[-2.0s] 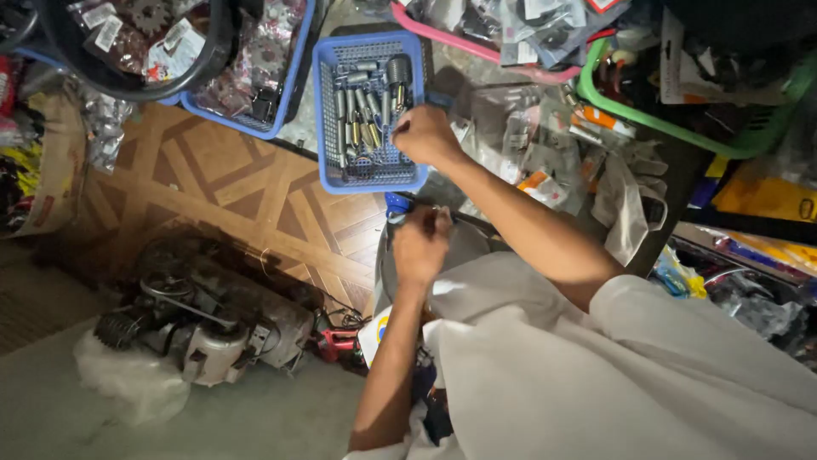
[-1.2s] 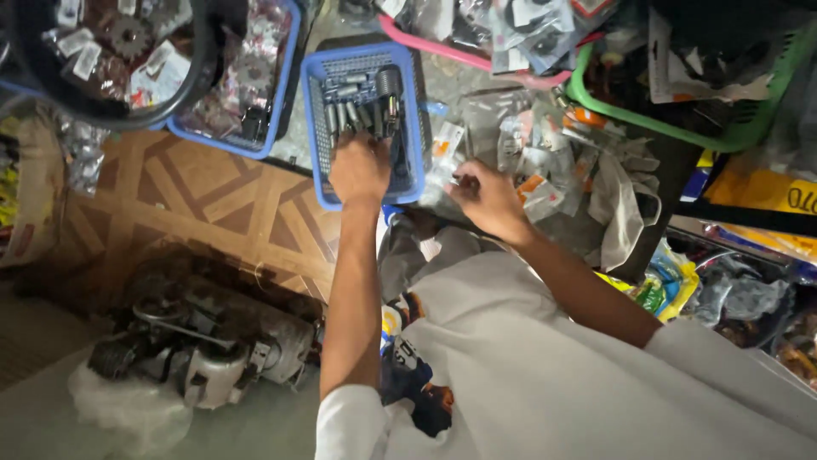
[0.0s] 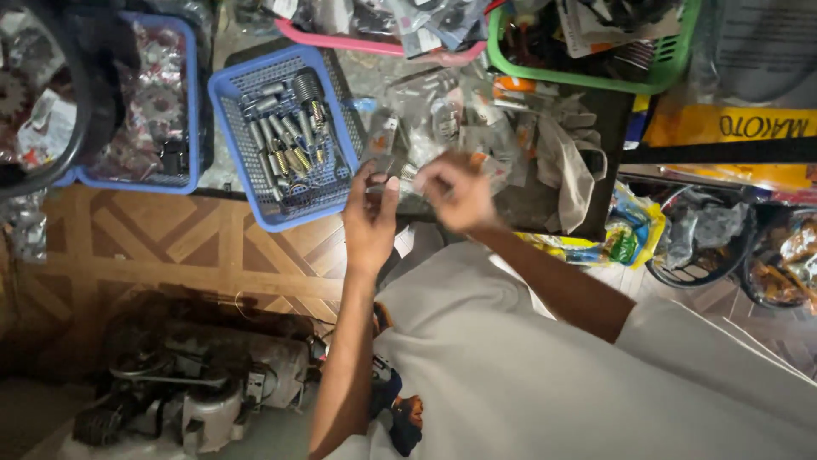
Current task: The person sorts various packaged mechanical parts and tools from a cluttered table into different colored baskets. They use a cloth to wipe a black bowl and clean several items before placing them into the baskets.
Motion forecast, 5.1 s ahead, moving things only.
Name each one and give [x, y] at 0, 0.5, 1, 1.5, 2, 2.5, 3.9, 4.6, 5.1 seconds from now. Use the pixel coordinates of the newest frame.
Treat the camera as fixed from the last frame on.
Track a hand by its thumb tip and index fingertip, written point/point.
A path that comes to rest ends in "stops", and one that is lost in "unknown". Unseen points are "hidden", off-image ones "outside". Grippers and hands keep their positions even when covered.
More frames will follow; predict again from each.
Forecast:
long steel spring: hidden hidden hidden hidden hidden hidden hidden [503, 108] [471, 109]
left hand: [394, 183]/[377, 165] [280, 184]/[269, 179] [315, 153]/[301, 156] [433, 161]/[433, 152] [437, 150]/[426, 138] [486, 158]/[473, 166] [410, 153]/[388, 142] [475, 137]/[490, 153] [472, 118]/[471, 113]
right hand: [418, 180]/[416, 179] [434, 131]/[435, 115] [434, 148]/[439, 132] [477, 136]/[504, 107] [506, 119]/[516, 106] [504, 126]/[510, 123] [518, 127]/[524, 113] [508, 131]/[518, 122] [472, 136]/[472, 143]

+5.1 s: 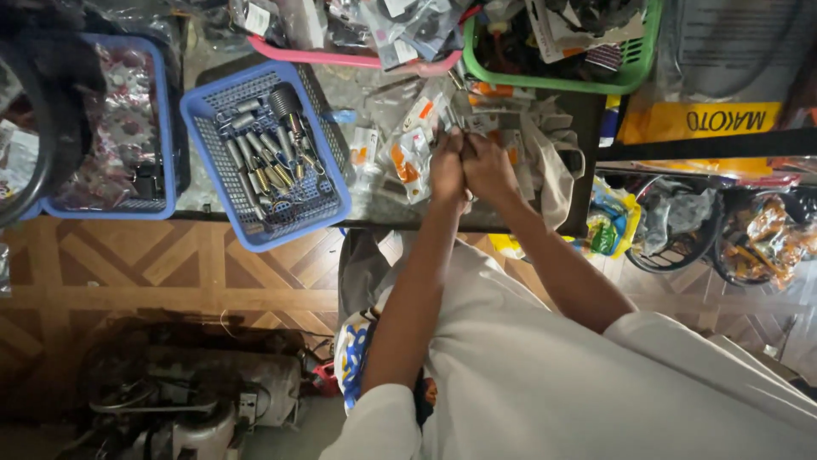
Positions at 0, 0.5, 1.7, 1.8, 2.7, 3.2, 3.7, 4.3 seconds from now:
long steel spring: [456, 118] [428, 117] [336, 296] [323, 287] [282, 221] [292, 212] hidden hidden
silver steel spring: hidden hidden hidden hidden [279, 303] [298, 295] [264, 254] [295, 203]
left hand: [458, 127]/[456, 121] [414, 146]/[424, 151] [300, 270]/[304, 262] [304, 266]/[303, 262] [233, 291]/[249, 288] [266, 282]/[272, 277] [250, 266]/[248, 255] [264, 268]/[258, 268]
right hand: [457, 143]/[457, 151] [453, 138]/[445, 160] [322, 246]/[315, 235] [334, 289]/[320, 270] [311, 226]/[310, 220] [298, 193]/[293, 198] [281, 248]/[273, 244] [297, 203]/[292, 204]

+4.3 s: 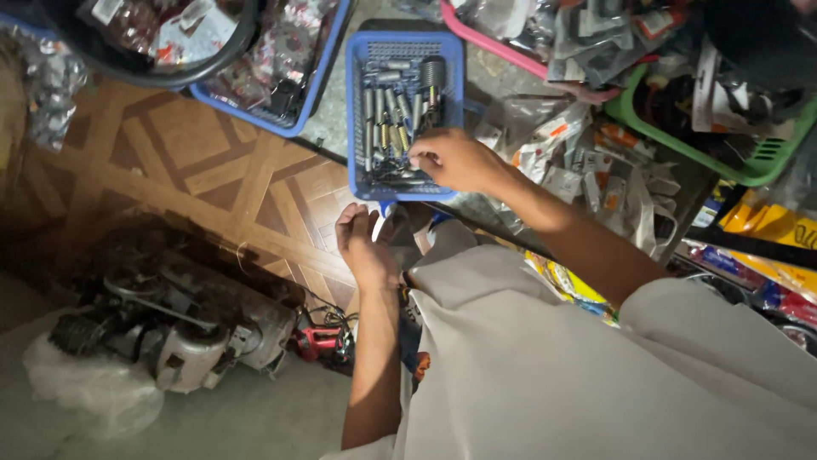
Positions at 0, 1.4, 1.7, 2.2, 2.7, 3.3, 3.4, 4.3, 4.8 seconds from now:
brass-coloured spring: hidden hidden hidden [596, 118] [586, 136] [590, 132] [584, 128] [602, 143] hidden
bunch of hooked springs: hidden hidden hidden hidden [551, 170] [533, 181] [530, 177] [535, 186] [465, 167]
left hand: [363, 209]/[356, 208] [556, 161]/[551, 128] [546, 153]/[530, 123] [551, 157]/[521, 130] [569, 165]/[564, 169] [539, 159]/[536, 167] [537, 158]/[535, 167] [541, 147]/[545, 163] [488, 155]/[487, 163]
right hand: [421, 164]/[414, 163] [623, 193]/[633, 190] [593, 189]/[600, 172] [597, 136]/[605, 128] [589, 148]/[598, 145] [586, 145]/[596, 131] [583, 144]/[589, 138] [605, 137]/[605, 132] [537, 195]/[537, 177]

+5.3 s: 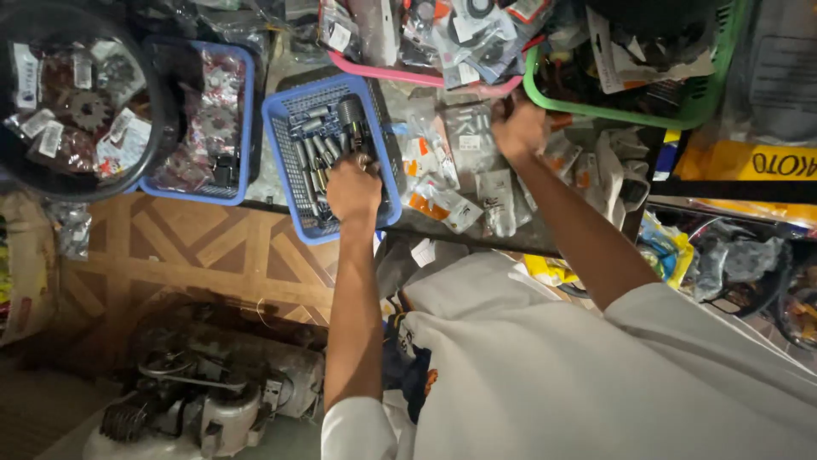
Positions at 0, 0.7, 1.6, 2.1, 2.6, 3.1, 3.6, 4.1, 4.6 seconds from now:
bunch of hooked springs: [360, 164] [305, 207] [267, 238] [305, 215] [300, 214] [347, 208] hidden hidden hidden
small packet with pink and white label: hidden hidden hidden hidden hidden hidden [454, 132] [460, 129] [343, 165]
long clear packet with orange and white label: hidden hidden hidden hidden hidden hidden [432, 158] [432, 158] [336, 196]
left hand: [374, 166]/[370, 165] [293, 193]/[297, 193] [257, 223]/[261, 219] [285, 201]/[297, 203] [269, 202]/[277, 198] [304, 202]/[297, 196] [315, 197]/[280, 182] [326, 194]/[294, 178] [333, 195]/[333, 186]
right hand: [499, 107]/[509, 94] [510, 119]/[517, 111] [383, 190]/[382, 192] [343, 203]/[340, 187] [319, 213]/[311, 200] [363, 205]/[365, 203] [448, 149]/[467, 132] [459, 150]/[463, 141] [352, 175]/[357, 172]

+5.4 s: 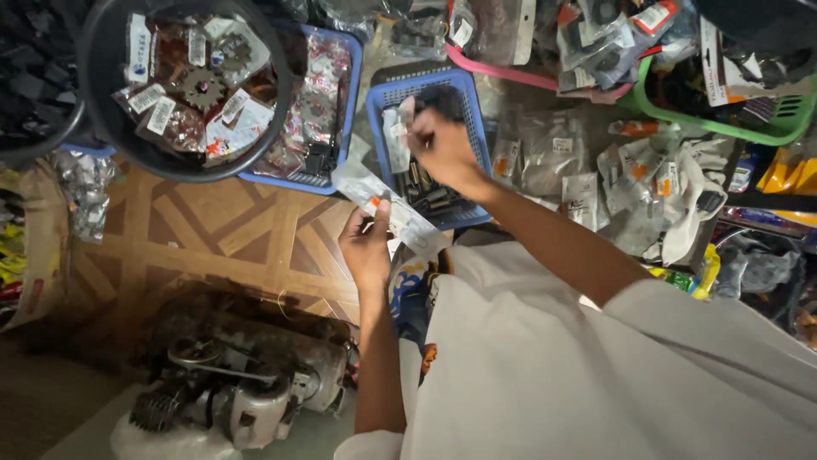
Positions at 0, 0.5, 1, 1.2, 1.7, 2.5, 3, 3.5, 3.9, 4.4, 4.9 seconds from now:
long clear packet with orange and white label: [387, 208] [430, 148] [419, 139] [415, 145] [413, 131] [432, 140] stops
large clear bag of metal parts: [554, 147] [554, 147] [554, 147] [554, 147] [546, 152] [507, 183] [387, 237] [377, 265] [367, 276] [372, 260] [387, 247]
small white parts packet: [581, 199] [581, 199] [581, 199] [581, 199] [581, 199] [581, 199] [581, 199] [519, 128] [462, 131] [455, 129] [455, 129]
left hand: [383, 204]/[380, 206] [399, 180]/[386, 167] [412, 163]/[403, 135] [421, 165]/[413, 129] [429, 164]/[416, 125] [438, 181]/[440, 171] [341, 235]/[342, 225] [336, 271]/[337, 257] [328, 282]/[330, 269] [339, 252]/[339, 245] [341, 246]/[347, 237]
right hand: [405, 142]/[414, 139] [435, 156]/[438, 148] [433, 152]/[434, 148] [474, 145]/[480, 136] [544, 161]/[565, 156] [506, 171]/[513, 150] [566, 222]/[584, 194] [515, 154]/[524, 143] [472, 169]/[468, 142] [495, 146]/[495, 124] [564, 154]/[568, 146]

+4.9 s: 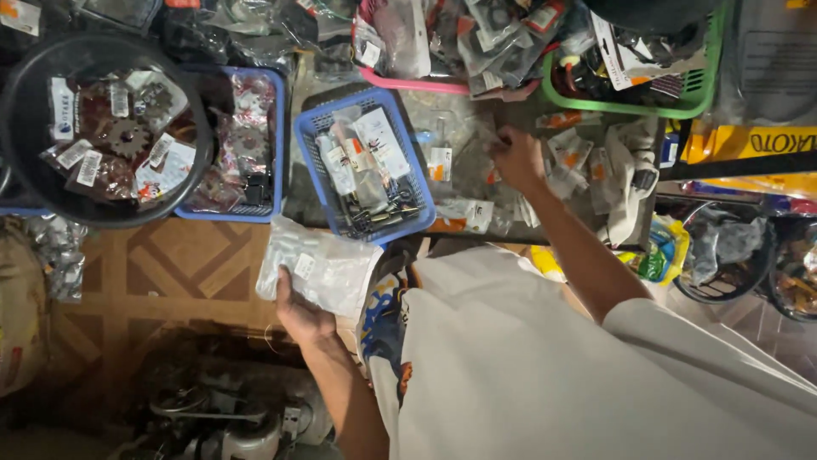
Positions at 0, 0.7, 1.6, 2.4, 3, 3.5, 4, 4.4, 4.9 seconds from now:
large clear bag of metal parts: [318, 267] [304, 297] [308, 291] [308, 281] [342, 173] [359, 162] [361, 165] [350, 158] [350, 158]
clear plastic parts packet: [485, 134] [357, 203] [360, 207] [360, 207] hidden hidden hidden hidden hidden
narrow packet with orange label: [439, 161] [439, 161] [422, 154] [373, 181] [377, 176] [381, 170] stops
small packet with orange label: hidden [476, 166] [476, 166] [476, 166] [476, 166] [476, 166] [479, 168] [357, 202] [342, 206]
left hand: [281, 271]/[290, 262] [266, 308]/[275, 295] [268, 300]/[279, 288] [272, 277]/[281, 272] [323, 180]/[314, 179] [370, 169]/[357, 135] [362, 162]/[344, 132] [301, 210]/[291, 198] [339, 212]/[331, 186]
right hand: [493, 149]/[497, 141] [369, 221]/[373, 209] [424, 160]/[437, 153] [384, 173]/[392, 166] [355, 161]/[366, 150] [395, 137]/[402, 120] [478, 158]/[487, 153] [350, 177]/[363, 158] [420, 173]/[419, 158]

